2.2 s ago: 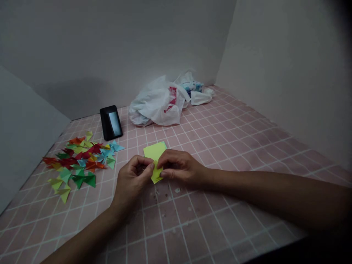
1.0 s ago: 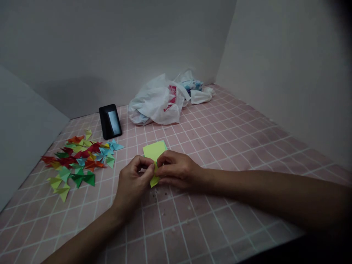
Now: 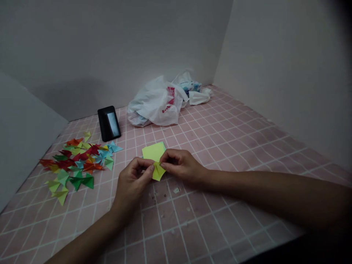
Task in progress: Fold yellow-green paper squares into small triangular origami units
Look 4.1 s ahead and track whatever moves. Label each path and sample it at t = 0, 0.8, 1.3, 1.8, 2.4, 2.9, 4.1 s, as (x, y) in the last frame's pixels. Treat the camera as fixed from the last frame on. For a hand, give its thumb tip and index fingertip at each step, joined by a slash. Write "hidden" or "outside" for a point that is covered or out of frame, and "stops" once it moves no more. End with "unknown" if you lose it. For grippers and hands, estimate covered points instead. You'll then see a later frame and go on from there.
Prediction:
left hand: (156, 165)/(153, 167) (157, 166)/(154, 169) (156, 168)/(152, 169) (158, 165)/(156, 163) (158, 167)/(159, 170) (158, 169)/(157, 174) (156, 166)/(158, 170)

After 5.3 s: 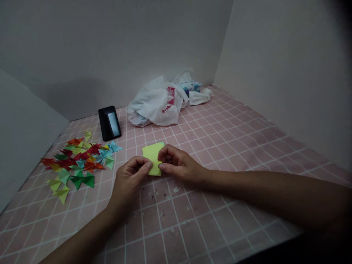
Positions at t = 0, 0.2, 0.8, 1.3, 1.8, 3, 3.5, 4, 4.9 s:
left hand: (154, 163)/(151, 166) (155, 165)/(153, 168) (155, 167)/(155, 168) (155, 164)/(156, 167) (158, 167)/(156, 172) (154, 165)/(151, 169) (155, 167)/(154, 172) (157, 168)/(156, 172) (153, 163)/(152, 168)
right hand: (159, 169)/(161, 163) (159, 163)/(161, 166) (161, 169)/(159, 172) (163, 168)/(163, 172) (162, 170)/(162, 174) (158, 178)/(160, 174) (158, 172)/(165, 172) (158, 170)/(167, 172) (158, 165)/(161, 165)

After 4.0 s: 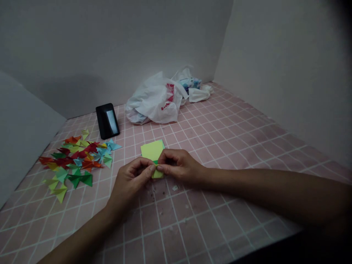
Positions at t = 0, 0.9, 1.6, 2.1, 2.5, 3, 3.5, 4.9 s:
folded yellow-green origami paper: (157, 172) (155, 169) (156, 165) (156, 166) (158, 169) (159, 175) (156, 164) (155, 163)
left hand: (155, 166)/(155, 170) (152, 161)/(150, 166) (150, 165)/(150, 169) (149, 165)/(150, 170) (152, 165)/(150, 169) (155, 170)/(154, 177) (159, 171)/(155, 162) (150, 165)/(150, 164)
right hand: (156, 168)/(165, 170) (157, 163)/(159, 163) (157, 165)/(161, 164) (158, 164)/(161, 164) (161, 162)/(165, 167) (156, 174)/(163, 177) (158, 162)/(162, 160) (158, 164)/(162, 164)

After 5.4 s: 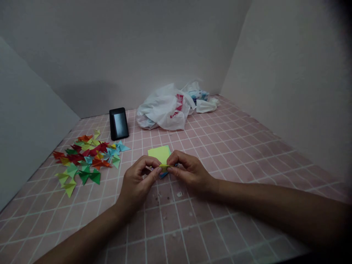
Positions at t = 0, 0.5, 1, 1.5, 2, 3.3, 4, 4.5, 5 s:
folded yellow-green origami paper: (163, 167) (163, 169) (162, 168) (162, 169) (163, 169) (165, 165) (161, 159) (159, 158) (161, 160)
left hand: (160, 168)/(160, 170) (160, 169)/(159, 171) (163, 171)/(164, 171) (165, 172)/(163, 175) (162, 171)/(162, 177) (161, 168)/(160, 174) (160, 163)/(157, 169) (162, 165)/(154, 168) (165, 167)/(161, 169)
right hand: (166, 170)/(171, 171) (167, 170)/(170, 172) (167, 170)/(171, 173) (166, 171)/(170, 173) (165, 171)/(169, 173) (168, 161)/(172, 165) (167, 162)/(167, 168) stops

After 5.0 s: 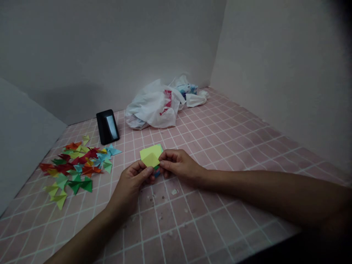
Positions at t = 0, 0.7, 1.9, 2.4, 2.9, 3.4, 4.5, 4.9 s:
folded yellow-green origami paper: (152, 160) (150, 159) (150, 165) (152, 165) (152, 168) (155, 168) (157, 168) (156, 174)
left hand: (156, 167)/(153, 169) (154, 166)/(151, 171) (153, 169)/(150, 179) (156, 170)/(155, 173) (153, 168)/(147, 171) (152, 169)/(147, 167) (154, 169)/(149, 177) (154, 169)/(152, 169)
right hand: (158, 164)/(159, 166) (157, 162)/(158, 166) (157, 165)/(160, 172) (156, 169)/(161, 171) (155, 172)/(161, 173) (157, 169)/(162, 173) (160, 164)/(163, 169) (157, 170)/(161, 174)

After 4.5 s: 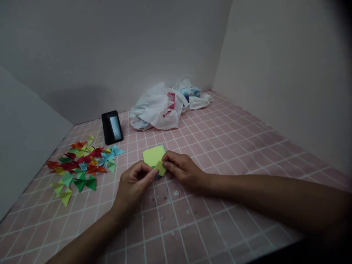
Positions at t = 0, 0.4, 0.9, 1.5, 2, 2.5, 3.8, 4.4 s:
folded yellow-green origami paper: (160, 169) (159, 175) (160, 171) (162, 172) (162, 173) (162, 177) (157, 175) (157, 169)
left hand: (157, 170)/(152, 178) (157, 170)/(155, 170) (154, 167)/(154, 173) (154, 170)/(155, 170) (156, 172)/(155, 168) (159, 171)/(156, 170) (156, 167)/(154, 178) (156, 167)/(154, 176)
right hand: (163, 165)/(166, 170) (160, 171)/(163, 175) (160, 166)/(166, 172) (160, 163)/(167, 171) (160, 163)/(167, 171) (159, 170)/(166, 173) (156, 174)/(168, 180) (160, 167)/(166, 174)

